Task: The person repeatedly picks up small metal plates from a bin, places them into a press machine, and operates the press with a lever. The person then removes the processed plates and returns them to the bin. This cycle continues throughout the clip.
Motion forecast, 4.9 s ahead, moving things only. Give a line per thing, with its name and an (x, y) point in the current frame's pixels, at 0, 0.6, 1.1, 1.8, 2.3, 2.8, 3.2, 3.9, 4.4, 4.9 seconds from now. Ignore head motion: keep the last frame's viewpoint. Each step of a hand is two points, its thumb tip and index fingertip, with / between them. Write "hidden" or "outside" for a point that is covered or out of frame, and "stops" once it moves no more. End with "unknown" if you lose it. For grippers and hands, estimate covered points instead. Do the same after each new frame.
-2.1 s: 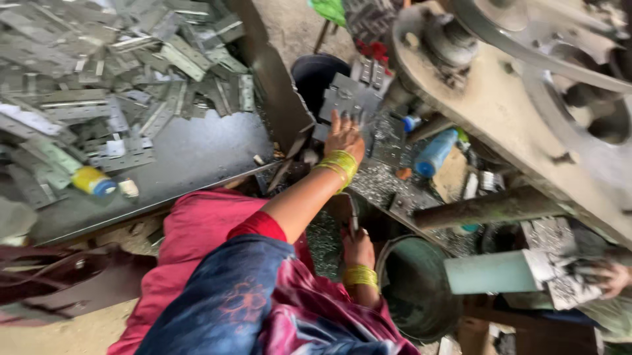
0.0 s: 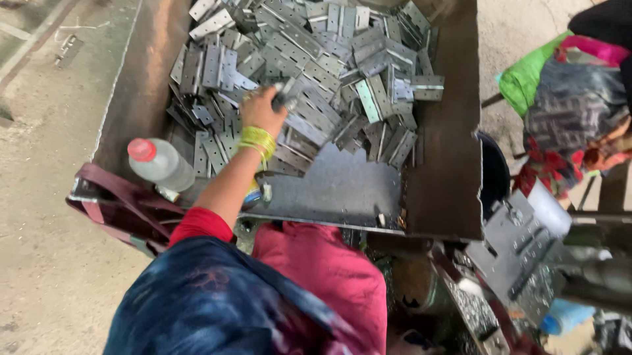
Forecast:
bent metal press lever: hidden (498, 333) (489, 352) (451, 320) (446, 320) (444, 317) (442, 317) (488, 337) (513, 348) (500, 341)
perforated steel hinge: (528, 251) (528, 251) (528, 251) (543, 234) (553, 225) (558, 224) (569, 216) hidden hidden hidden
perforated steel hinge: (286, 94) (377, 170) (524, 285) (520, 263) (527, 253) (528, 254) (535, 243) (526, 284) (554, 278) (526, 268)
left hand: (290, 107)/(282, 88) (361, 176)/(368, 156) (481, 279)/(476, 266) (484, 260)/(474, 251) (491, 255)/(492, 242) (490, 255)/(488, 244) (493, 248)/(498, 234) (479, 269)/(484, 257) (526, 280)/(532, 268) (499, 256)/(500, 239)
right hand: (522, 326)/(527, 337) (485, 340)/(492, 348) (462, 343)/(487, 337) (427, 326)/(439, 329) (430, 329)/(436, 330) (427, 326)/(430, 330) (426, 325)/(429, 329) (490, 338)/(502, 334) (509, 338)/(514, 335) (501, 334)/(505, 331)

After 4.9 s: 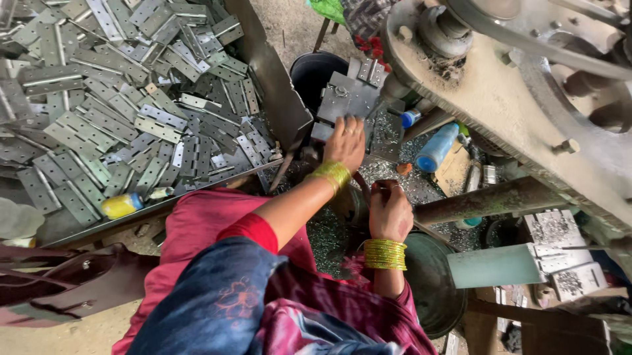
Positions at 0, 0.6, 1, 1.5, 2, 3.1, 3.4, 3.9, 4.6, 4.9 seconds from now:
bent metal press lever: (363, 187) (356, 203) (355, 207) (352, 211) (353, 210) (372, 184) (372, 184) (372, 184) (362, 170) (361, 192)
perforated steel hinge: (357, 126) (356, 121) (353, 122) (353, 113) (358, 108) (363, 103) stops
perforated steel hinge: hidden hidden hidden hidden hidden hidden hidden hidden (199, 153) (350, 135)
left hand: (359, 137)/(355, 124) (356, 144)/(350, 138) (353, 145)/(350, 138) (356, 136)/(352, 131) (356, 130)/(363, 115) (192, 182)/(183, 162) (209, 170)/(187, 146) (204, 162)/(179, 144) (211, 154)/(205, 146) (348, 158)/(355, 145)
right hand: (376, 186)/(381, 184) (357, 212)/(370, 211) (350, 221)/(361, 222) (350, 227)/(360, 228) (350, 229)/(361, 228) (410, 239)/(418, 203) (402, 255)/(418, 219) (388, 176)/(418, 132) (362, 180)/(384, 166) (360, 221)/(372, 206)

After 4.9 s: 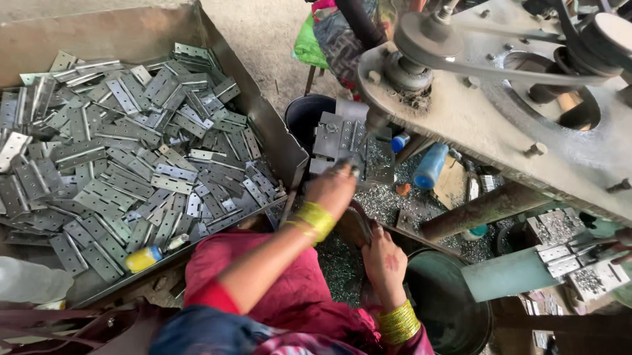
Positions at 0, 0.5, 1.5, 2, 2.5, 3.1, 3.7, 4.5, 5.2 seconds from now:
bent metal press lever: (363, 217) (361, 209) (364, 227) (360, 235) (357, 241) (365, 212) (362, 209) (360, 239) (365, 230)
perforated steel hinge: (354, 135) (354, 135) (354, 122) (352, 112) (352, 108) hidden hidden hidden hidden
perforated steel hinge: (346, 166) (346, 156) (347, 151) (346, 139) (347, 132) (371, 151) (348, 157) (343, 148) (347, 133)
left hand: (347, 187)/(352, 174) (348, 179)/(342, 174) (351, 175)/(344, 175) (350, 160)/(348, 153) (352, 150)/(350, 142) (367, 169)/(371, 163) (355, 177)/(345, 171) (347, 174)/(353, 155) (350, 160)/(348, 151)
right hand: (367, 246)/(377, 229) (368, 228)/(377, 217) (361, 248)/(372, 249) (359, 256)/(371, 255) (354, 260)/(363, 258) (375, 205)/(382, 199) (367, 218)/(378, 206) (357, 257)/(369, 257) (364, 249)/(378, 249)

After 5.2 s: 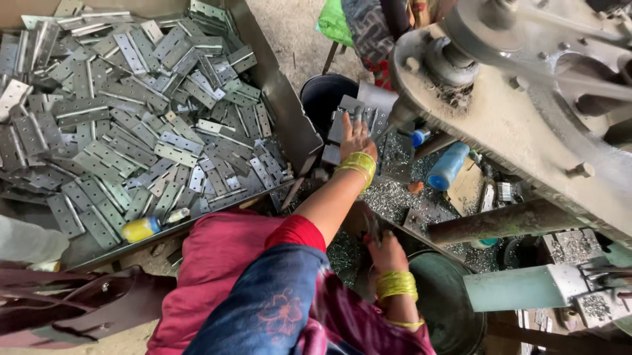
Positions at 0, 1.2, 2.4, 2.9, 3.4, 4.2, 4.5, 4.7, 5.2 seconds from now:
bent metal press lever: (370, 222) (371, 195) (369, 193) (374, 206) (366, 230) (361, 233) (368, 223) (363, 231) (365, 229)
perforated steel hinge: (367, 120) (372, 125) (372, 125) (372, 125) (374, 120) (377, 103) (378, 102) (378, 100) hidden
perforated steel hinge: hidden (228, 157) (313, 183) (363, 157) (363, 148) (367, 133) (369, 130) (366, 128) (370, 122)
left hand: (366, 149)/(364, 139) (236, 181)/(234, 165) (300, 182)/(301, 171) (364, 182)/(354, 180) (361, 170)/(356, 166) (367, 159)/(364, 146) (368, 150)/(364, 140) (361, 154)/(362, 145) (367, 144)/(369, 132)
right hand: (367, 241)/(381, 242) (393, 188)/(401, 189) (385, 195)/(391, 198) (378, 211)/(388, 206) (361, 243)/(371, 243) (359, 246)/(372, 247) (363, 246)/(377, 249) (359, 246)/(369, 251) (354, 251)/(365, 252)

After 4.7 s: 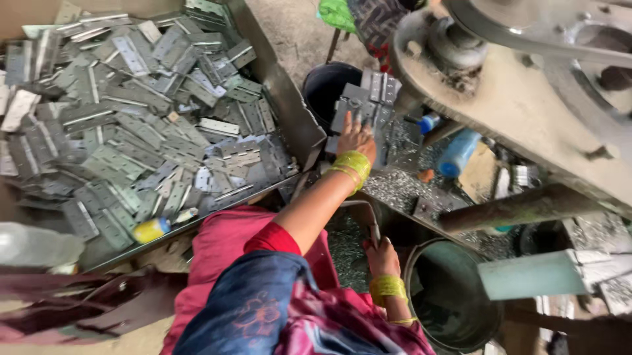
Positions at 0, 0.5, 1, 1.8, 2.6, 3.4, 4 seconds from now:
bent metal press lever: (373, 222) (375, 220) (381, 198) (371, 223) (377, 216) (374, 213) (381, 196)
perforated steel hinge: (371, 116) (375, 110) (400, 135) (369, 132) (374, 115) stops
left hand: (367, 144)/(369, 134) (373, 133)/(375, 120) (392, 149)/(403, 135) (368, 147)/(368, 137) (367, 143)/(370, 142) (350, 160)/(353, 148) (253, 158)/(246, 148)
right hand: (370, 237)/(380, 241) (364, 243)/(376, 243) (397, 198)/(412, 186) (365, 246)/(375, 242) (372, 236)/(385, 235) (384, 231)/(392, 223) (402, 199)/(411, 196)

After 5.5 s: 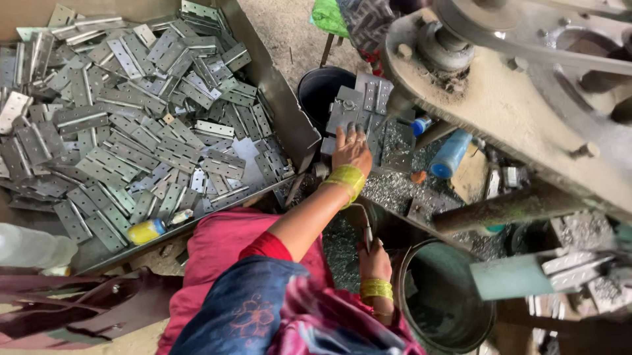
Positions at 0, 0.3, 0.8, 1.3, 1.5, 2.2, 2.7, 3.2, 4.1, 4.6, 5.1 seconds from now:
bent metal press lever: (366, 224) (373, 217) (366, 225) (377, 199) (387, 196) (368, 221) (369, 220) (375, 214) (366, 222) (368, 223) (373, 193)
perforated steel hinge: (375, 97) (376, 94) (378, 83) hidden hidden hidden hidden hidden hidden hidden hidden
perforated steel hinge: (362, 129) (365, 124) (366, 111) (369, 148) (379, 136) (362, 135) (362, 133) (364, 129) (365, 118) (364, 111) (368, 117)
left hand: (366, 148)/(364, 136) (364, 143)/(360, 137) (369, 132)/(367, 121) (377, 170)/(384, 167) (390, 148)/(383, 142) (361, 160)/(358, 157) (366, 155)/(363, 149) (364, 158)/(360, 155) (362, 143)/(360, 133) (372, 139)/(365, 132) (232, 159)/(230, 154)
right hand: (363, 241)/(376, 240) (367, 238)/(380, 240) (364, 243)/(374, 244) (391, 194)/(403, 187) (396, 192)/(404, 186) (365, 241)/(377, 239) (366, 236)/(378, 236) (369, 232)/(380, 230) (367, 237)/(378, 238) (364, 239)/(375, 237) (387, 213)/(399, 207)

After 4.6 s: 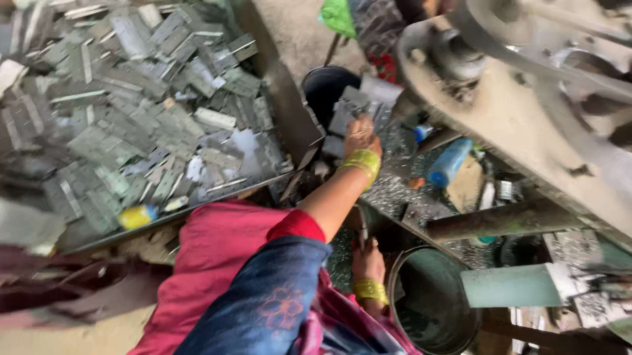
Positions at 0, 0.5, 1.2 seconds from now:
bent metal press lever: (361, 225) (371, 196) (370, 193)
left hand: (373, 142)/(367, 134) (230, 150)/(229, 145) (221, 153)/(225, 143)
right hand: (357, 241)/(368, 240) (383, 216)/(395, 211) (379, 215)/(390, 209)

